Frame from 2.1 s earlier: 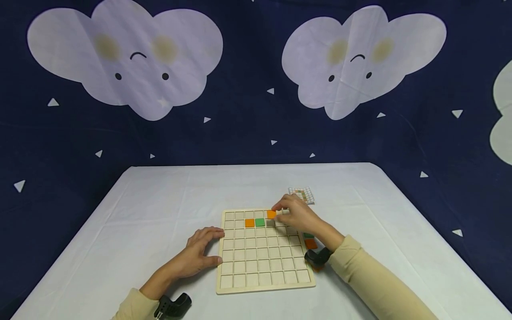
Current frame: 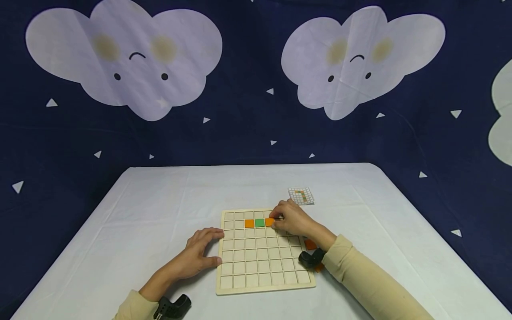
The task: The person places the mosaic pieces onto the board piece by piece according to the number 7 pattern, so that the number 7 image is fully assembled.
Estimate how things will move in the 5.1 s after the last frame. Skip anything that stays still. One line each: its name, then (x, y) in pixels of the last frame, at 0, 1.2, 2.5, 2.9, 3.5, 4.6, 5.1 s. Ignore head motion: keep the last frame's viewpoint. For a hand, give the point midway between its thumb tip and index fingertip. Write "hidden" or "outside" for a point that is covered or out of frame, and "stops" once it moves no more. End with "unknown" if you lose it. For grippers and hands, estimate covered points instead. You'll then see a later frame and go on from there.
right hand: (271, 223) (274, 218) (298, 217) (305, 222) (312, 229) (314, 233) (313, 233)

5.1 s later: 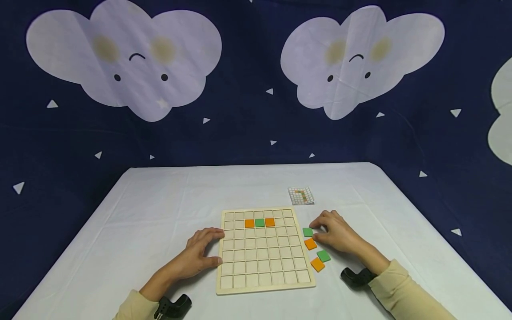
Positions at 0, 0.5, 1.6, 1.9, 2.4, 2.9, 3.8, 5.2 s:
green square mosaic tile: (307, 232) (307, 231) (291, 224) (285, 224) (277, 225) (272, 226) (271, 229) (271, 232)
right hand: (313, 233) (313, 232) (296, 226) (290, 226) (282, 226) (277, 227) (275, 231) (274, 233)

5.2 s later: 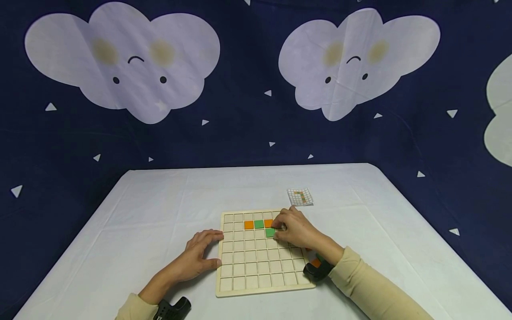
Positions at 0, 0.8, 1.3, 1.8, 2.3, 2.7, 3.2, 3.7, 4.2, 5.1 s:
right hand: (273, 234) (278, 224) (286, 223) (295, 228) (303, 235) (305, 240) (307, 244) (309, 246) (312, 246) (314, 246)

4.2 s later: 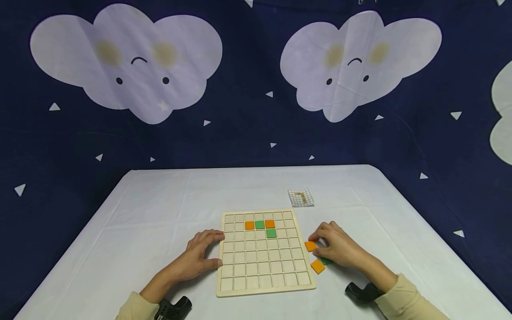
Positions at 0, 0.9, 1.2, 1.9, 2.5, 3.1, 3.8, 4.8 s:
orange square mosaic tile: (311, 246) (311, 246) (311, 246) (305, 239) (295, 235) (285, 234) (277, 235) (273, 240)
right hand: (312, 247) (315, 247) (315, 247) (309, 240) (300, 237) (290, 236) (280, 236) (276, 242)

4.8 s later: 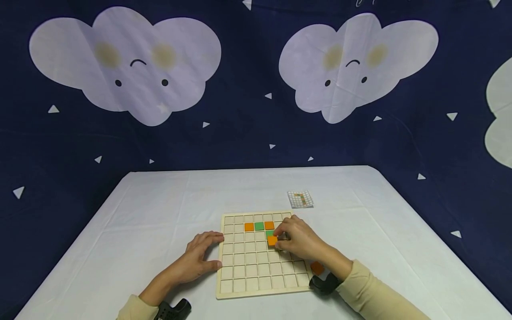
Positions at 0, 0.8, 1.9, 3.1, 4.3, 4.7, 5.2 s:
right hand: (276, 243) (275, 246) (275, 246) (290, 240) (315, 250) (321, 255) (327, 261)

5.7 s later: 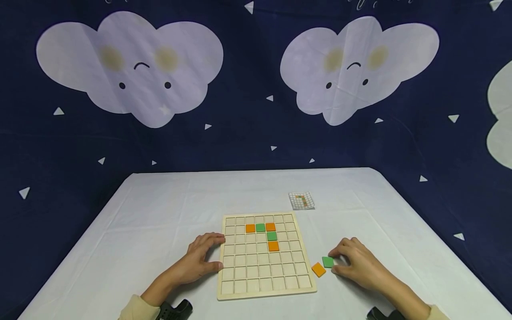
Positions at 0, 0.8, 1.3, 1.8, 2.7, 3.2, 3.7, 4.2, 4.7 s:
green square mosaic tile: (328, 262) (326, 257) (317, 251) (306, 248) (286, 250) (279, 253) (276, 255) stops
right hand: (332, 264) (331, 259) (321, 254) (310, 250) (291, 252) (284, 255) (280, 257) stops

